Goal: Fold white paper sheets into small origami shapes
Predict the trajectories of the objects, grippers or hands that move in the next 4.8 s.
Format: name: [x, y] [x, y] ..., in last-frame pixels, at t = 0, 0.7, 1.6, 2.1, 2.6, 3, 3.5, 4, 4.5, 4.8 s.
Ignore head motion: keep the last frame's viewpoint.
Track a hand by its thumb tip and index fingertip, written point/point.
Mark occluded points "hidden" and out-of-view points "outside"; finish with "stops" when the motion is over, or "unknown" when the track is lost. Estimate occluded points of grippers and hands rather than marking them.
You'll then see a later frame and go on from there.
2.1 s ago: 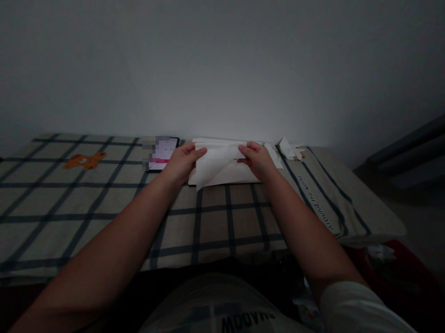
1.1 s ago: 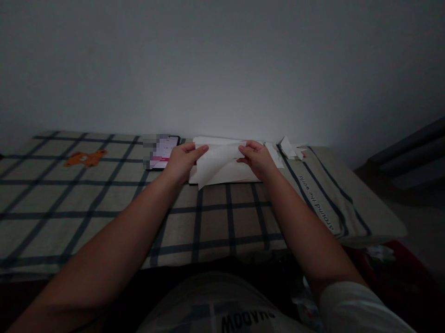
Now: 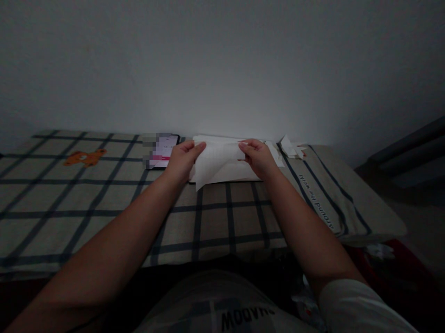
folded white paper sheet: [216, 160] [225, 178] [221, 189] [221, 189] [222, 188] [222, 189] [219, 191] [222, 192] [225, 178] [224, 175]
left hand: [206, 145]/[202, 152] [216, 158]/[216, 164] [222, 163]/[220, 167] [223, 164]/[221, 167] [222, 162]/[221, 166] [223, 165]/[220, 170] [223, 166]/[220, 170] [225, 165]/[222, 170] [226, 165]/[223, 167] [223, 163]/[220, 163]
right hand: [238, 144]/[239, 145] [235, 149]/[238, 153] [226, 158]/[228, 159] [226, 160]/[226, 158] [225, 157]/[228, 161] [225, 160]/[227, 161] [225, 159]/[228, 162] [225, 158]/[226, 164] [231, 150]/[236, 155] [229, 152]/[233, 156]

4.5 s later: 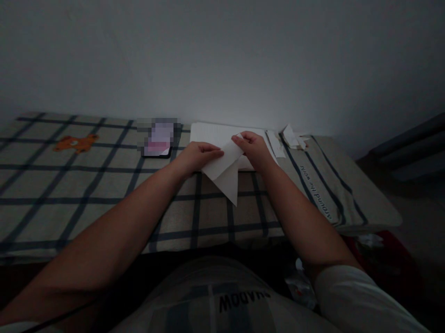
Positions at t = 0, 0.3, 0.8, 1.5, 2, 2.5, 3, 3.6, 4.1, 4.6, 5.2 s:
folded white paper sheet: [224, 167] [223, 164] [224, 164] [223, 168] [222, 172] [223, 166] [223, 153] [218, 150] [220, 167] [224, 160] [224, 163]
left hand: [225, 153]/[222, 155] [222, 152]/[219, 151] [222, 151]/[220, 153] [219, 149]/[217, 153] [220, 151]/[217, 154] [221, 150]/[219, 151] [217, 146]/[213, 146] [211, 138]/[207, 142] [220, 153]/[210, 160] [220, 152]/[210, 158] [221, 155]/[215, 159]
right hand: [231, 137]/[235, 143] [229, 139]/[232, 144] [229, 141]/[232, 144] [225, 145]/[229, 148] [223, 149]/[227, 152] [227, 144]/[231, 147] [235, 134]/[238, 137] [237, 136]/[240, 139] [230, 154]/[231, 159] [230, 148]/[232, 152] [231, 151]/[233, 154]

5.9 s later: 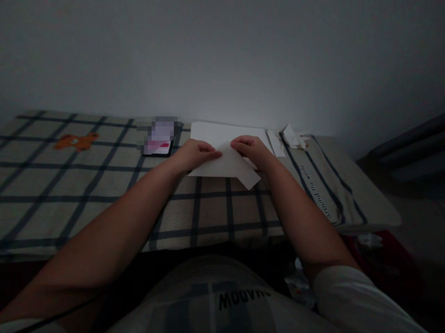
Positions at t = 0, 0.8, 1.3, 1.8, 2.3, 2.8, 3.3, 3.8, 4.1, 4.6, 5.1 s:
folded white paper sheet: [226, 164] [228, 161] [228, 164] [228, 165] [227, 164] [226, 165] [225, 167] [223, 167] [221, 159] [217, 154] [215, 153]
left hand: [223, 155]/[216, 159] [221, 154]/[214, 159] [223, 158]/[217, 163] [222, 157]/[218, 161] [222, 156]/[216, 162] [221, 157]/[216, 163] [220, 158]/[217, 162] [220, 158]/[216, 162] [217, 150]/[210, 156] [210, 143]/[202, 148] [209, 136]/[203, 146]
right hand: [231, 146]/[231, 149] [230, 143]/[232, 146] [229, 144]/[231, 146] [227, 149]/[230, 153] [227, 147]/[230, 152] [226, 154]/[242, 159] [226, 156]/[240, 160] [225, 157]/[238, 162] [226, 152]/[234, 160] [229, 147]/[231, 153] [227, 148]/[230, 150]

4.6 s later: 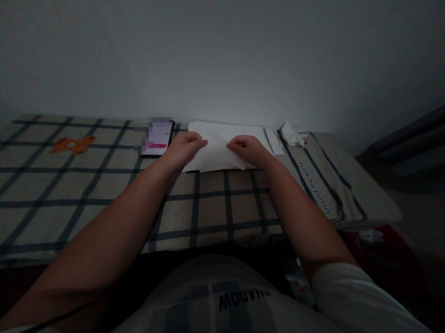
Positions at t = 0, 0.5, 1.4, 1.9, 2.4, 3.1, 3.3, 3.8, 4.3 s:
folded white paper sheet: [215, 154] [213, 153] [215, 147] [215, 145] [214, 151] [219, 150] [220, 155] [221, 160] [220, 159]
left hand: [207, 143]/[199, 148] [206, 136]/[200, 146] [213, 145]/[210, 142] [209, 142]/[210, 144] [209, 141]/[209, 142] [212, 141]/[210, 143] [211, 139]/[211, 143] [213, 148]/[214, 151] [214, 146]/[214, 150]
right hand: [227, 146]/[229, 152] [225, 147]/[228, 149] [233, 134]/[237, 139] [234, 135]/[236, 138] [231, 135]/[234, 141] [226, 138]/[233, 146] [226, 144]/[232, 151] [225, 150]/[230, 157] [225, 149]/[231, 156]

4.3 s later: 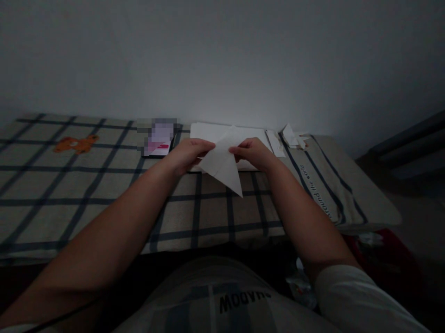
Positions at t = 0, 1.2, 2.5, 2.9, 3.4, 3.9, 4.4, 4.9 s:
folded white paper sheet: [222, 160] [225, 153] [231, 143] [231, 143] [231, 142] [230, 143] [225, 142] [227, 150]
left hand: [216, 148]/[217, 151] [218, 145]/[214, 147] [215, 144]/[215, 147] [215, 148]/[216, 151] [215, 147]/[218, 147] [211, 145]/[215, 145] [211, 141]/[212, 142] [215, 148]/[214, 150]
right hand: [227, 150]/[232, 157] [228, 146]/[231, 150] [236, 138]/[239, 141] [235, 137]/[238, 140] [236, 137]/[241, 140] [235, 136]/[239, 141] [231, 142]/[234, 146] [231, 140]/[238, 149]

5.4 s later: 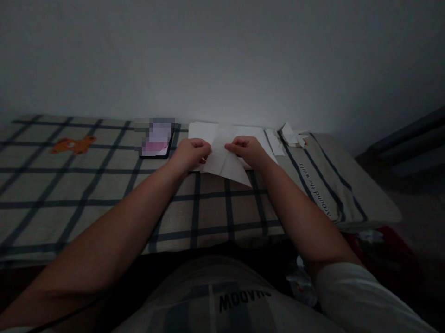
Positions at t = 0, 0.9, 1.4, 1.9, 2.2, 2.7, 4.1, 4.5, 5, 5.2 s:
folded white paper sheet: [223, 156] [226, 150] [226, 149] [229, 148] [226, 149] [227, 151] [220, 167] [220, 162] stops
right hand: [224, 146]/[233, 153] [229, 138]/[237, 147] [230, 137]/[238, 146] [232, 134]/[240, 144] [232, 135]/[240, 145] [231, 137]/[238, 146] [230, 145]/[228, 146] [239, 141]/[231, 135] [239, 141]/[233, 134] [241, 140]/[235, 134]

